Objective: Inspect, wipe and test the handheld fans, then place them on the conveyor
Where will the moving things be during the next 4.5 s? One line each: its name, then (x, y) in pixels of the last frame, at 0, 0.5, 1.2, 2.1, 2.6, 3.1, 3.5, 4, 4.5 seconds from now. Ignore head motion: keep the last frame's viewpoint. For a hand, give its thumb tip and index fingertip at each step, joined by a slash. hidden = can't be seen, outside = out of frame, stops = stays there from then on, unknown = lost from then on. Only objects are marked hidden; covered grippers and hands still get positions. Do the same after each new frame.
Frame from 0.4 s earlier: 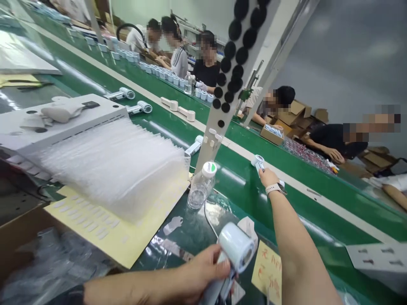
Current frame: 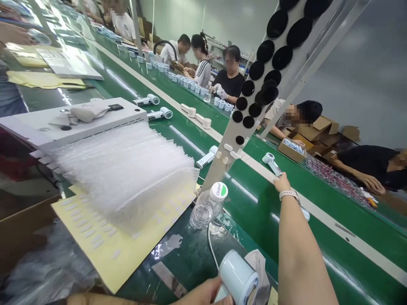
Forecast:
light blue handheld fan: (235, 284) (222, 278) outside outside outside outside outside outside outside
light blue handheld fan: (272, 164) (265, 173) stops
light blue handheld fan: (305, 214) (300, 229) outside hidden hidden hidden hidden hidden hidden
white charging cable: (212, 247) (212, 247) outside outside outside outside outside outside hidden
left hand: (232, 294)/(247, 296) (229, 253)/(232, 280) outside outside outside unknown
right hand: (273, 175)/(279, 174) (291, 233)/(297, 231) outside outside outside outside outside outside unknown

